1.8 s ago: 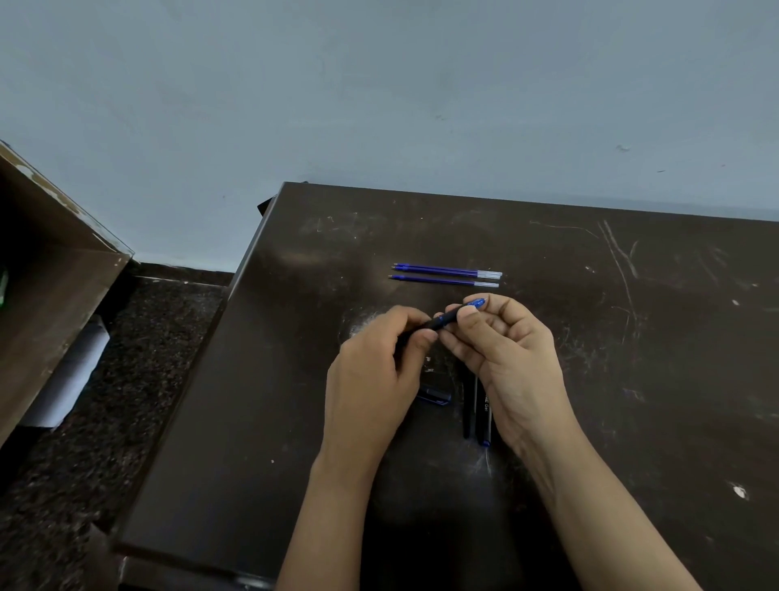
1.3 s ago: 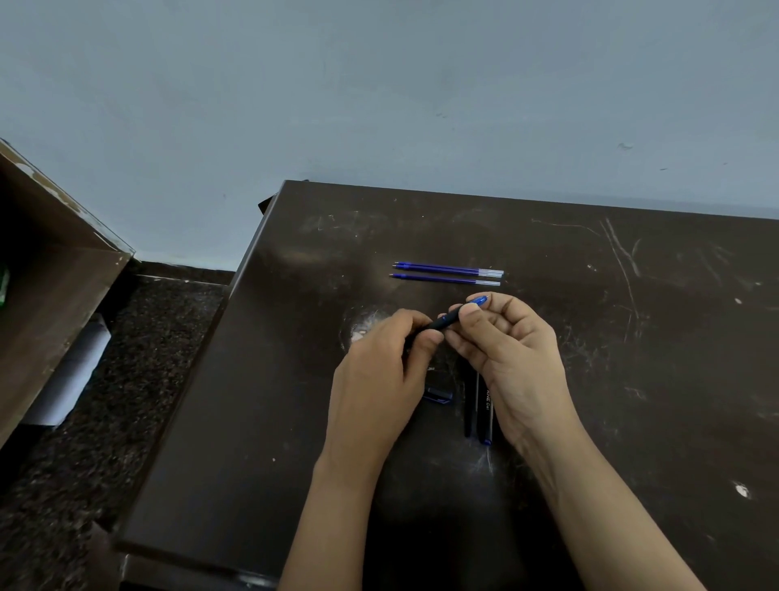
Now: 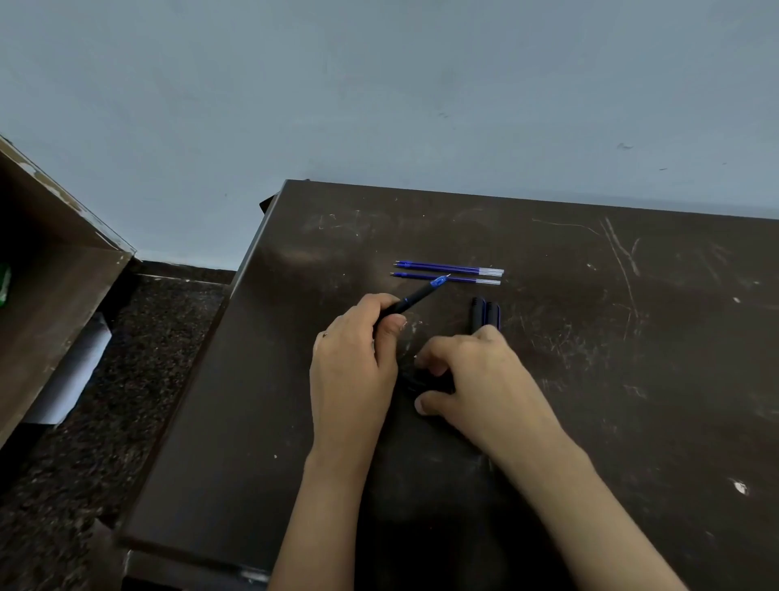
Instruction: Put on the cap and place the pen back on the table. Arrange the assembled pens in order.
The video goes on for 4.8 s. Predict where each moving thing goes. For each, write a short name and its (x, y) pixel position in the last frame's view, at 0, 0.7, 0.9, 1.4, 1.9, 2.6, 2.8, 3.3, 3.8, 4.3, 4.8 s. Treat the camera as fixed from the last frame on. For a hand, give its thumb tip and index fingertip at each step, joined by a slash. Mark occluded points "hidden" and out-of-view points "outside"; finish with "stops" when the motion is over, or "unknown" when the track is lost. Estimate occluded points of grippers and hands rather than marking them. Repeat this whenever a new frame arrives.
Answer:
dark pen with blue tip: (394, 310) (410, 315) (412, 315) (433, 342) (422, 328) (450, 344) (455, 343) (408, 339) (365, 340) stops
dark blue pen cap: (430, 384) (491, 300) (494, 300) (460, 336) (467, 308) (458, 315) (460, 313) (414, 308) (367, 311) stops
black capped pen: (477, 323) (477, 323) (477, 323) (477, 323) (477, 323) (477, 323) (477, 323) (422, 359) (373, 361) stops
black capped pen with white lettering: (493, 317) (493, 317) (493, 317) (493, 317) (493, 317) (489, 375) (485, 372) (435, 370) (390, 370) stops
left hand: (395, 313)/(401, 303) (404, 315)/(410, 304) (406, 317)/(413, 305) (436, 343)/(441, 327) (431, 333)/(430, 316) (458, 342)/(450, 325) (463, 343)/(457, 314) (409, 337)/(408, 307) (363, 339)/(362, 310) (366, 340)/(364, 313) (370, 342)/(368, 312)
right hand: (409, 392)/(410, 353) (505, 298)/(483, 285) (508, 295)/(487, 286) (467, 321)/(448, 322) (468, 320)/(477, 280) (483, 342)/(491, 305) (482, 341)/(489, 304) (432, 340)/(443, 301) (388, 339)/(399, 299) (399, 339)/(406, 305) (395, 338)/(405, 300)

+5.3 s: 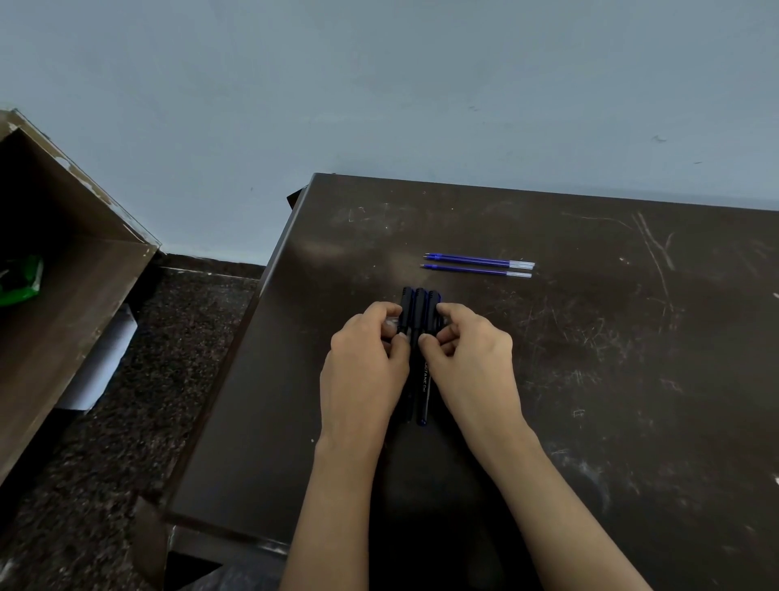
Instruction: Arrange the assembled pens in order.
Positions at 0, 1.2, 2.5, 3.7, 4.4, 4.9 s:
dark pen with blue tip: (403, 333) (403, 321) (436, 311) (431, 318) (425, 317) (425, 317)
dark blue pen cap: (407, 305) (407, 304) (439, 306) (435, 308) (428, 306) (428, 306)
black capped pen: (414, 353) (415, 349) (447, 313) (433, 354) stops
black capped pen with white lettering: (426, 362) (426, 356) (453, 315) (440, 342) stops
bunch of blue pen refills: (478, 266) (479, 265) (595, 356) (588, 355) (583, 353) (582, 351)
left hand: (404, 331)/(402, 301) (402, 320)/(401, 296) (439, 318)/(441, 294) (427, 320)/(429, 298) stops
right hand: (427, 328)/(439, 291) (488, 278)/(484, 249) (622, 358)/(613, 371) (603, 364)/(602, 370) (596, 357)/(596, 357) (593, 355)/(594, 353)

